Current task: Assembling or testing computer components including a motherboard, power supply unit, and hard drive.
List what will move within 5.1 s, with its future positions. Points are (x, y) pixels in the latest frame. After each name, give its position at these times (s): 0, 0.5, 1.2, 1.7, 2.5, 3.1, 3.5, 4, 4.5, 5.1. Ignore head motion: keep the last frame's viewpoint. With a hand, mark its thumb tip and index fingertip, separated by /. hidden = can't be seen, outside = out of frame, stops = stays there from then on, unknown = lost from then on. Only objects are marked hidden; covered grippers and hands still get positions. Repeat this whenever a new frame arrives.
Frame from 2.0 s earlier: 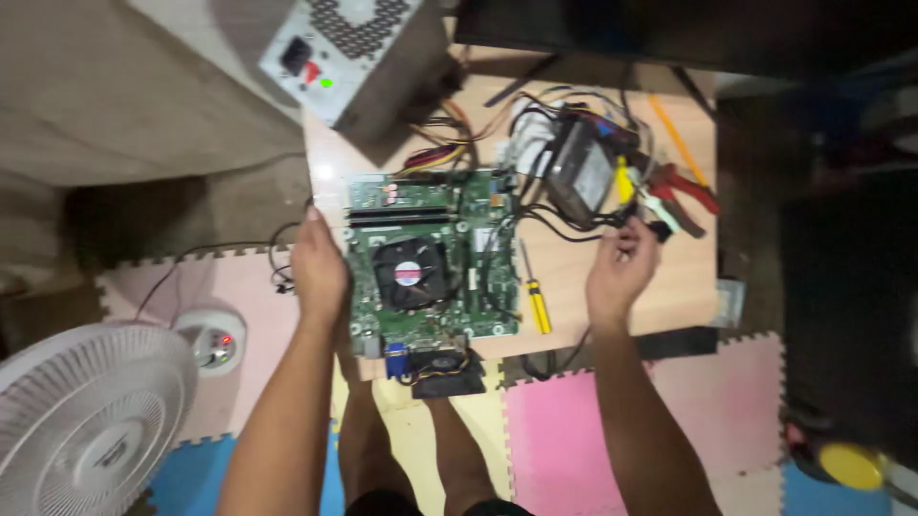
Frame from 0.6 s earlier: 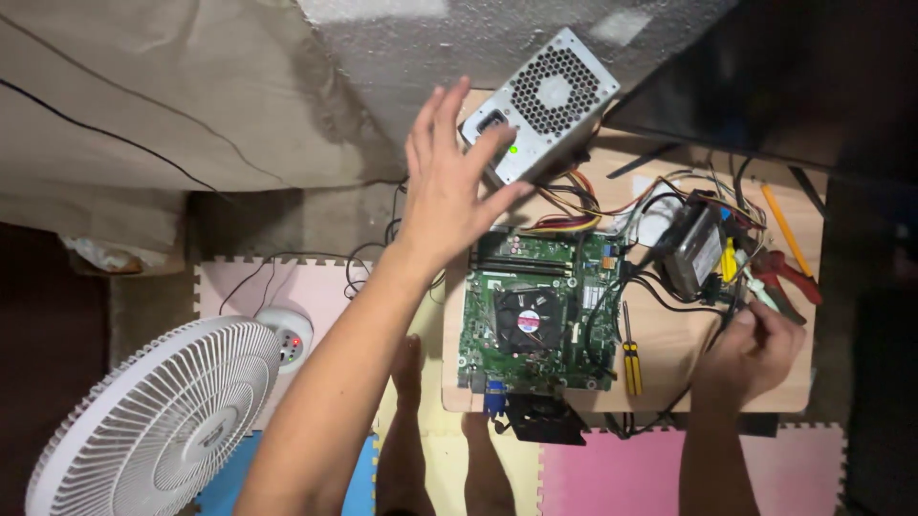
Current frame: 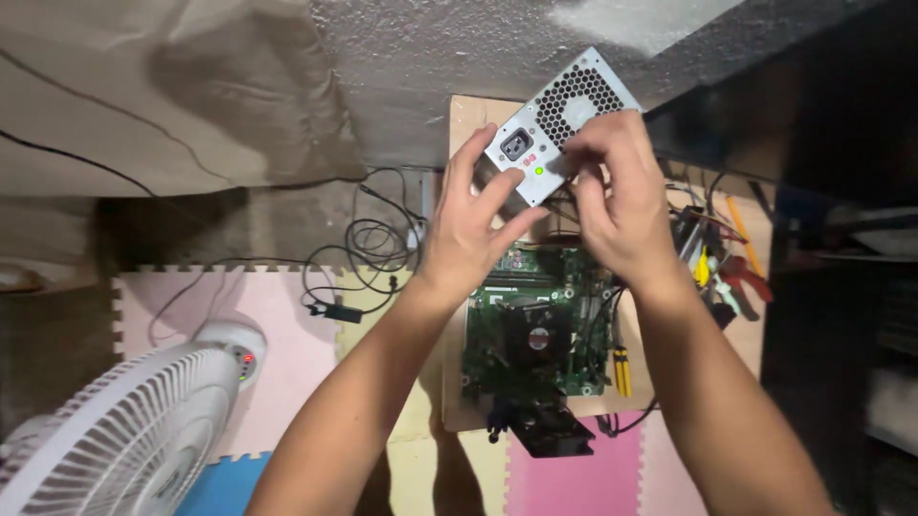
gray power supply unit: (562, 123) (572, 132) (580, 136) (566, 141) (541, 138) (553, 147) (554, 148) (561, 149) (566, 141) (566, 140)
yellow and black screwdriver: (621, 365) (621, 365) (621, 365) (621, 365) (666, 360) (550, 232) (527, 216) (536, 206) (518, 240) (584, 204)
left hand: (543, 217)/(517, 173) (533, 214)/(518, 172) (532, 222)/(518, 183) (536, 230)/(527, 187) (537, 220)/(512, 192) (529, 229)/(510, 198) (523, 230)/(506, 196) (522, 230)/(504, 199) (510, 232)/(507, 196) (522, 230)/(508, 194)
right hand: (593, 170)/(575, 146) (531, 265)/(543, 241) (547, 247)/(570, 213) (578, 243)/(585, 222) (672, 375)/(677, 372) (547, 252)/(557, 224) (522, 250)/(534, 228) (544, 244)/(540, 210) (492, 243)/(501, 213) (559, 205)/(575, 187)

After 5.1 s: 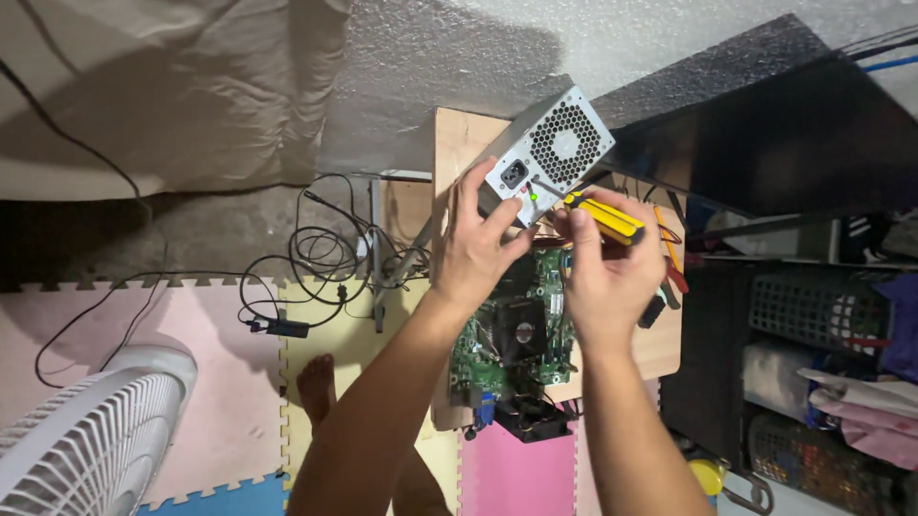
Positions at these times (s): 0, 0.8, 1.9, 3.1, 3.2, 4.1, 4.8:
gray power supply unit: (548, 152) (549, 160) (583, 182) (570, 193) stops
yellow and black screwdriver: (592, 209) (678, 290) (607, 334) (601, 339) stops
black power cord with plug: (645, 308) (645, 308) (645, 308) (663, 303) (666, 304) (664, 312) (710, 311)
left hand: (528, 234)/(518, 201) (533, 232)/(524, 197) (541, 231)/(551, 198) (426, 334)/(394, 317) (432, 327)/(408, 309) (434, 325)/(418, 317) (438, 326)/(432, 323)
right hand: (580, 211)/(593, 195) (665, 284)/(692, 278) (616, 343)/(625, 341) (659, 313)/(666, 301) (661, 314)/(669, 302) (654, 323)/(661, 310) (627, 306)/(672, 244)

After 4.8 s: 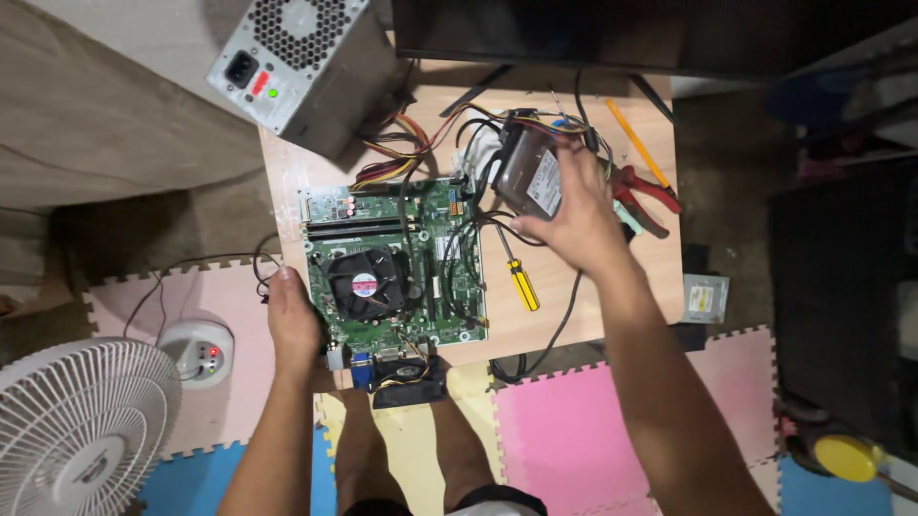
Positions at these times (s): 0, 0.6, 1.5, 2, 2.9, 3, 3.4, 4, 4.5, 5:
hard drive: (532, 172) (547, 226) (563, 242) (557, 234) (560, 239) (561, 241) (549, 247) (558, 250) stops
right hand: (515, 229)/(564, 134) (544, 275)/(550, 190) (614, 226)/(537, 221) (539, 277)/(574, 212) (533, 281)/(572, 223) (534, 281)/(572, 224) (516, 285)/(561, 236) (601, 254)/(612, 230) (604, 234)/(583, 209) (598, 250)/(585, 225)

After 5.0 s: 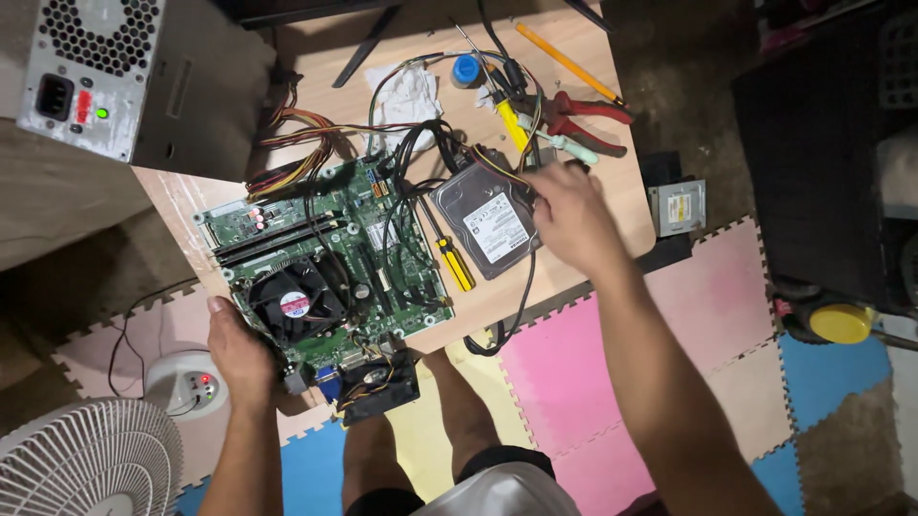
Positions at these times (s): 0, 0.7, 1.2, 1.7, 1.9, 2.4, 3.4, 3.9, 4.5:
hard drive: (488, 219) (488, 219) (488, 219) (488, 219) (488, 219) (488, 219) (464, 231) (444, 207) (462, 215)
black power cord with plug: (532, 258) (519, 213) (515, 218) (517, 222) (519, 220) (516, 219) (539, 206) (566, 189) (552, 194)
left hand: (212, 302)/(247, 308) (212, 301)/(245, 308) (213, 302)/(253, 302) (212, 304)/(249, 303) (211, 306)/(250, 300) (370, 348)/(312, 305) (505, 295)/(505, 234) (521, 247)/(528, 196) (469, 391)/(449, 348)
right hand: (541, 204)/(522, 178) (510, 230)/(521, 207) (523, 238)/(508, 209) (522, 243)/(509, 209) (516, 241)/(506, 215) (511, 231)/(507, 210) (541, 218)/(529, 198) (595, 197)/(583, 181) (570, 212)/(564, 192)

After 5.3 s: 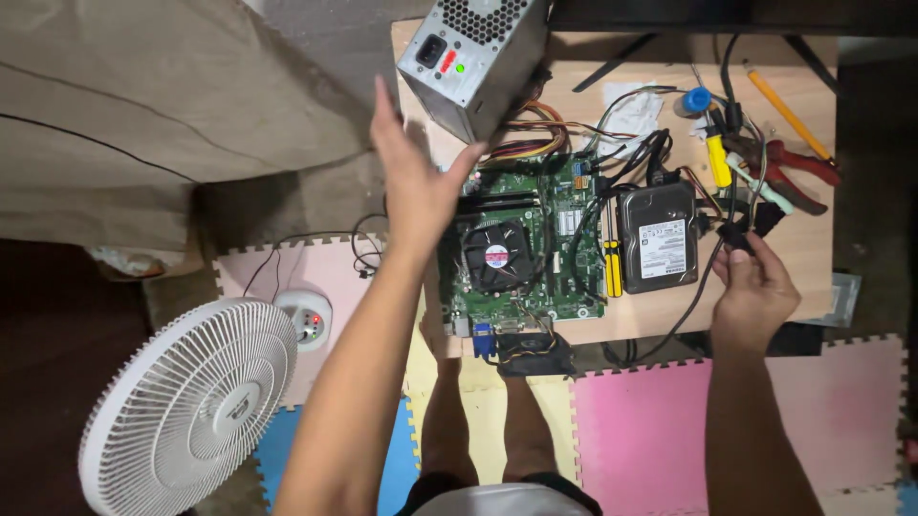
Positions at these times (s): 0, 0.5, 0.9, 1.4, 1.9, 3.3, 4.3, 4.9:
gray power supply unit: (478, 57) (484, 45) (468, 47) (428, 55) (464, 52) (417, 23) stops
black power cord with plug: (734, 236) (722, 226) (721, 217) (717, 213) (703, 221) (485, 192) stops
multicolored power cable bundle: (534, 140) (534, 140) (534, 140) (534, 140) (534, 140) (517, 106) (510, 105) (511, 112)
left hand: (472, 142)/(383, 86) (466, 117)/(404, 35) (465, 117)/(397, 48) (454, 123)/(377, 99) (480, 121)/(398, 85) (468, 192)/(451, 157) stops
right hand: (739, 254)/(748, 235) (731, 251)/(741, 236) (736, 250)/(745, 233) (735, 248)/(746, 232) (733, 256)/(747, 238) (477, 154)/(479, 144) (488, 158)/(481, 151) (489, 161)/(484, 151)

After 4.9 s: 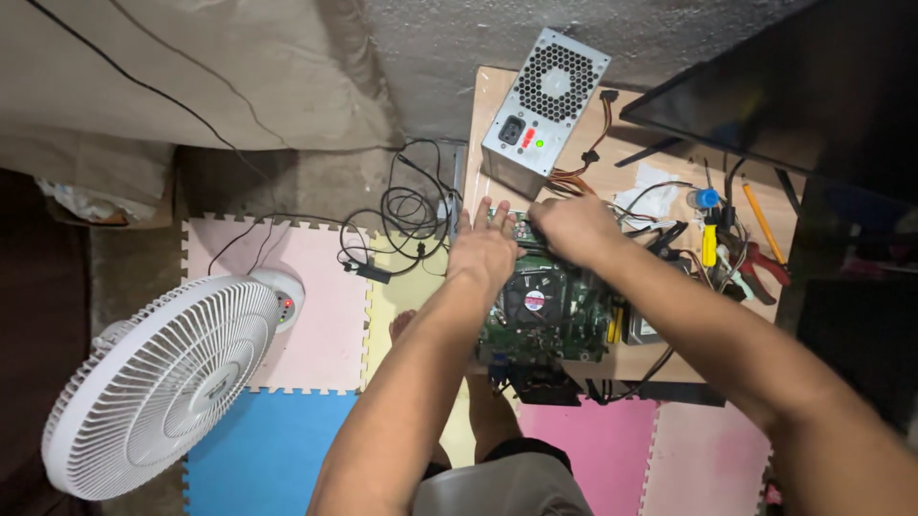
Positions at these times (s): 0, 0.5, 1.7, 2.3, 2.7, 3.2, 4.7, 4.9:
multicolored power cable bundle: (571, 185) (574, 184) (571, 179) (563, 177) (557, 176) (557, 175) (616, 246) (616, 246)
left hand: (521, 251)/(511, 215) (521, 251)/(510, 215) (546, 257)/(532, 241) (564, 260)/(533, 236) (566, 259)/(535, 243) (558, 257)/(533, 243) (514, 372)/(524, 338) (518, 370)/(519, 332)
right hand: (552, 231)/(547, 219) (542, 220)/(544, 211) (547, 219)/(550, 209) (549, 229)/(545, 220) (548, 235)/(542, 224) (549, 233)/(549, 224) (540, 330)/(554, 336) (536, 329)/(553, 338)

